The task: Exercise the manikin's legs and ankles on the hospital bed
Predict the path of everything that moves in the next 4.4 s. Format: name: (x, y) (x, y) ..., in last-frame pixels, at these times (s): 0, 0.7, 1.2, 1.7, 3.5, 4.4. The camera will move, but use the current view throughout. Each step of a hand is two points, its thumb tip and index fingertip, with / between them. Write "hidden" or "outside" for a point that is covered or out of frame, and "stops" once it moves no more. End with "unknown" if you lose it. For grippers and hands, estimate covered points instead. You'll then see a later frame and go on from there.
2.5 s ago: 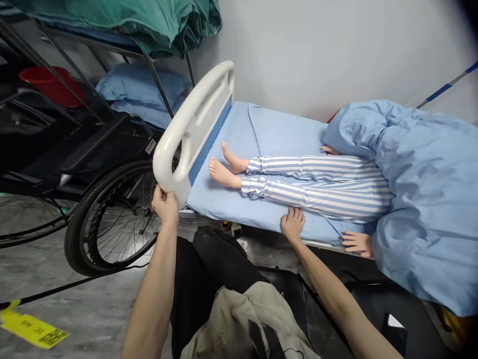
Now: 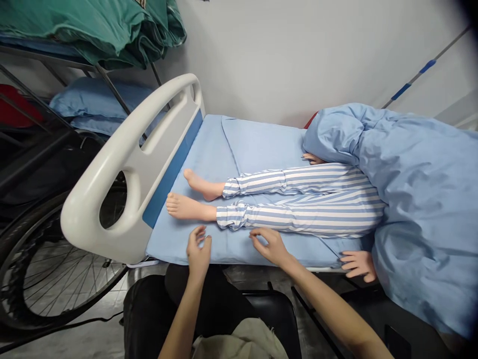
left hand: (207, 235)/(203, 228) (218, 230)/(218, 232) (182, 245)/(182, 242) unknown
right hand: (255, 237)/(250, 236) (224, 184)/(223, 185) (228, 197)/(225, 197) (235, 204)/(236, 206) (236, 204)/(236, 204) (234, 205)/(232, 207)

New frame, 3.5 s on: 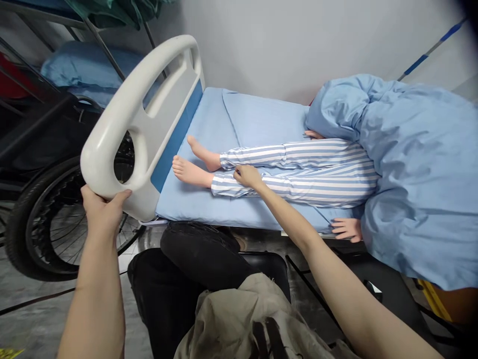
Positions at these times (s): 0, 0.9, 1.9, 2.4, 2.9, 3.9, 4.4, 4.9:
left hand: (133, 192)/(103, 184) (131, 189)/(106, 187) (218, 162)/(214, 158) (235, 141)/(233, 144) (249, 133)/(246, 136) (272, 138)/(268, 139) (252, 136)/(248, 139) (231, 144)/(229, 147)
right hand: (236, 173)/(237, 174) (234, 174)/(232, 176) (217, 157)/(214, 154) (239, 133)/(245, 138) (263, 121)/(266, 132) unknown

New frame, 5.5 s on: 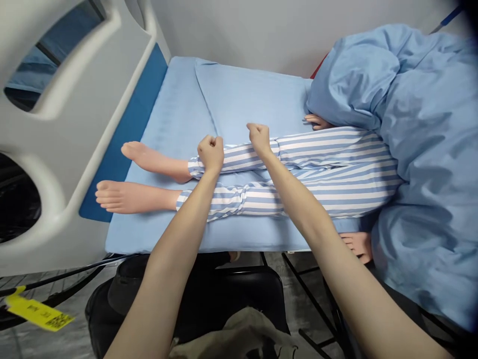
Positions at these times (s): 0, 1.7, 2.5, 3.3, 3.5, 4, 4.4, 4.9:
left hand: (223, 136)/(219, 145) (207, 130)/(198, 142) (223, 142)/(217, 152) (252, 139)/(246, 145) (267, 123)/(259, 133) (261, 139)/(257, 143) (246, 143)/(245, 139) (204, 180)/(206, 177)
right hand: (244, 115)/(254, 131) (299, 119)/(303, 128) (226, 121)/(236, 136) (278, 121)/(285, 133) (276, 133)/(282, 140) (313, 106)/(316, 116) unknown

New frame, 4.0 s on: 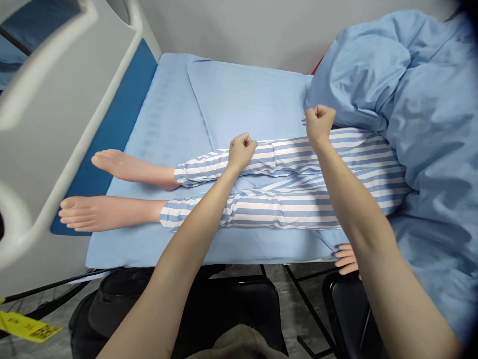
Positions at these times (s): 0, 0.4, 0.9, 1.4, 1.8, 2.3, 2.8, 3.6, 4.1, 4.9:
left hand: (254, 145)/(249, 149) (236, 150)/(235, 146) (190, 192)/(193, 189) (183, 200)/(189, 196) (184, 194)/(188, 190) (203, 194)/(207, 192) (242, 199)/(244, 199) (192, 188)/(206, 196) (178, 195)/(184, 204) (190, 187)/(191, 194)

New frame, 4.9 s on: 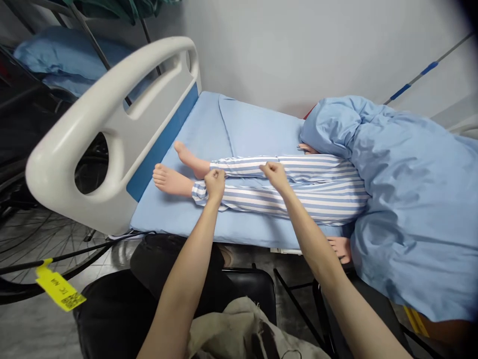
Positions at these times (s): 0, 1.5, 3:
left hand: (222, 176)/(223, 180) (279, 190)/(271, 195) (225, 173)/(220, 183)
right hand: (258, 170)/(268, 178) (323, 183)/(327, 196) (227, 174)/(234, 185)

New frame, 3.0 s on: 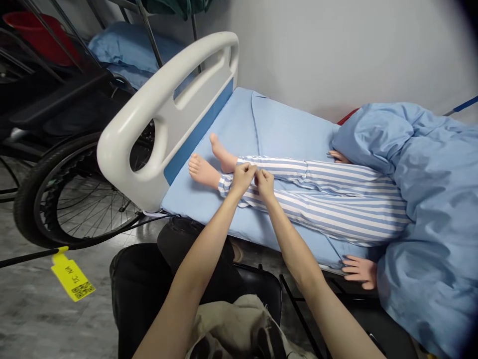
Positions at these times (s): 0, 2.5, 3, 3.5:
left hand: (254, 166)/(248, 175) (300, 204)/(292, 214) unknown
right hand: (255, 168)/(260, 180) (338, 198)/(339, 203) stops

